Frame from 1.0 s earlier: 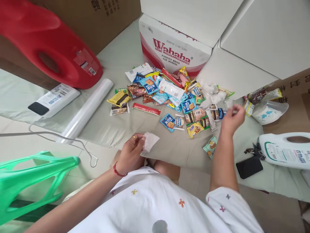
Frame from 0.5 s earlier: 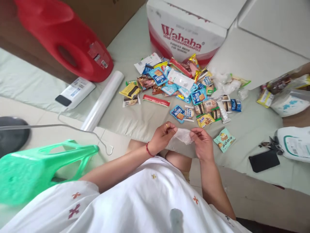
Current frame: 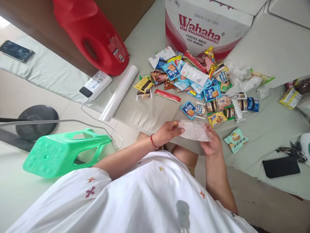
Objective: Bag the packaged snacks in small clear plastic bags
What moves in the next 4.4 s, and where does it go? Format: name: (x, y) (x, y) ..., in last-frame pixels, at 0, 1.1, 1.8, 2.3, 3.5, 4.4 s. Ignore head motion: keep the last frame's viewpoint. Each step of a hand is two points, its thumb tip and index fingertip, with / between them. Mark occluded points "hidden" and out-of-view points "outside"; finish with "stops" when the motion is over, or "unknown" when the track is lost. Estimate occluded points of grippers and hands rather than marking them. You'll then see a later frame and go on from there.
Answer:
clear plastic bag: (194, 131) (192, 131) (192, 135) (186, 135) (189, 137) (196, 141)
left hand: (187, 132)/(182, 130) (185, 123)/(183, 127) (186, 118)/(182, 125) (185, 136)/(181, 133) (171, 123)/(168, 118) (195, 119)/(188, 122)
right hand: (204, 127)/(203, 126) (202, 142)/(197, 144) (205, 144)/(202, 138) (198, 131)/(197, 131) (227, 134)/(226, 135) (202, 140)/(200, 132)

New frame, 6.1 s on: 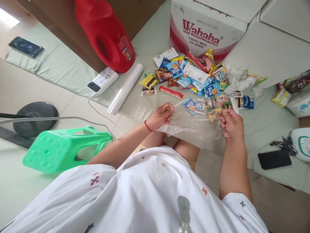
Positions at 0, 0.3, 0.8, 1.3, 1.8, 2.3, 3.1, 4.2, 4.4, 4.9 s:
clear plastic bag: (196, 121) (204, 113) (191, 127) (191, 127) (189, 126) (190, 124) (188, 125) (189, 131) stops
mint green snack packet: (236, 131) (236, 131) (236, 131) (236, 131) (234, 128) (209, 86) (218, 77) (186, 127) (185, 127) (188, 130)
blue biscuit packet: (212, 89) (212, 89) (212, 89) (212, 89) (212, 89) (210, 84) (216, 78) (193, 119) (191, 118) (190, 121)
left hand: (176, 109)/(171, 113) (179, 104)/(174, 101) (168, 129)/(172, 129) (174, 125)/(179, 117) (172, 122)/(177, 114) (172, 122)/(177, 114) (173, 122)/(177, 114) (182, 110)/(189, 106) (177, 121)/(181, 120) (177, 136)/(183, 130)
right hand: (223, 109)/(222, 113) (236, 96)/(234, 98) (217, 135)/(212, 135) (196, 147)/(191, 140) (232, 131)/(242, 127) (215, 97)/(208, 86) (219, 84)/(222, 84) (204, 114)/(200, 114) (198, 127)/(193, 125) (193, 143)/(194, 132)

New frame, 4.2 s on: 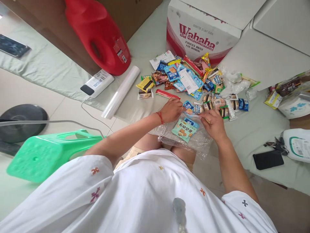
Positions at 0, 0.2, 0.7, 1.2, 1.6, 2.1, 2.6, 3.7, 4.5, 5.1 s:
clear plastic bag: (186, 134) (185, 136) (185, 136) (192, 134) (189, 128) (184, 127) (183, 126) (190, 127) (174, 126) (179, 126)
mint green snack packet: (184, 130) (183, 130) (186, 133) (188, 128) (189, 125) (184, 127) (183, 126) (194, 127) (179, 124) (182, 123)
left hand: (180, 113)/(186, 110) (175, 124)/(179, 124) (175, 139)/(181, 133) (183, 134)/(183, 132) (186, 133)/(186, 133) (177, 130)/(186, 122) (174, 118)/(172, 120) (187, 133)/(192, 126) (172, 119)/(175, 114) (179, 122)/(175, 125)
right hand: (201, 118)/(197, 117) (195, 130)/(191, 128) (191, 147)/(192, 136) (192, 148)/(188, 147) (193, 139)/(190, 137) (190, 122)/(187, 124) (190, 123)/(191, 125) (198, 128)/(202, 128) (176, 131)/(179, 122) (177, 133)/(177, 126)

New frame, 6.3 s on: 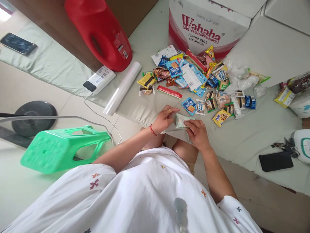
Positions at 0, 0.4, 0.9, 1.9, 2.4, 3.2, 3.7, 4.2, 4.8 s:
clear plastic bag: (183, 121) (184, 122) (186, 123) (267, 96) outside stops
blue biscuit packet: hidden (183, 123) (185, 124) (266, 96) outside stops
clear plastic bag: (232, 87) (232, 87) (232, 87) (232, 87) (232, 87) (239, 84) (194, 119) (192, 125) (191, 123)
left hand: (174, 121)/(180, 112) (186, 125)/(187, 121) (185, 127)/(182, 122) (163, 115)/(163, 115) (161, 116)/(165, 116) (161, 118)/(164, 120) (196, 120)/(190, 119) (190, 119)/(185, 125) (187, 117)/(180, 119)
right hand: (187, 128)/(184, 122) (192, 123)/(187, 122) (189, 125)/(189, 125) unknown

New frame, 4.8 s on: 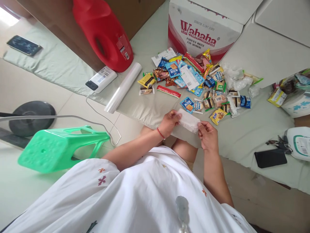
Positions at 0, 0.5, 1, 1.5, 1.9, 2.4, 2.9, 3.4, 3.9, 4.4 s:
clear plastic bag: (189, 121) (184, 121) (197, 129) (196, 134) (190, 123) (197, 133) (187, 134) (197, 135) (196, 134) (188, 128)
left hand: (185, 115)/(179, 117) (188, 119)/(183, 119) (181, 121)/(178, 124) (192, 122)/(188, 124) (190, 119)/(184, 123) (189, 124)/(184, 129) (187, 122)/(183, 122) (182, 117)/(182, 121) (186, 118)/(181, 120) (176, 103)/(172, 106)
right hand: (197, 123)/(197, 124) (189, 127)/(186, 126) (207, 125)/(208, 126) (211, 131)/(210, 133) (192, 131)/(192, 131) (215, 123)/(215, 123) (193, 129)/(192, 127) (203, 128)/(202, 128) (205, 130)/(204, 131) (210, 129)/(209, 129)

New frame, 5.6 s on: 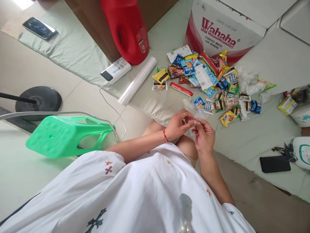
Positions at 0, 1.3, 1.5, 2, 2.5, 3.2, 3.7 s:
clear plastic bag: (193, 117) (200, 124) (199, 122) (200, 124) (200, 130) (196, 128) (190, 126)
left hand: (199, 122)/(193, 121) (208, 121)/(200, 123) (205, 117)/(199, 120) (205, 116)/(198, 117) (205, 121)/(201, 122) (199, 125)/(196, 126) (189, 114)/(184, 116)
right hand: (197, 121)/(196, 120) (203, 126)/(199, 124) (204, 126)/(199, 123) (200, 126)/(196, 121) (211, 125)/(204, 126) (201, 125)/(202, 126) (200, 126)/(201, 127)

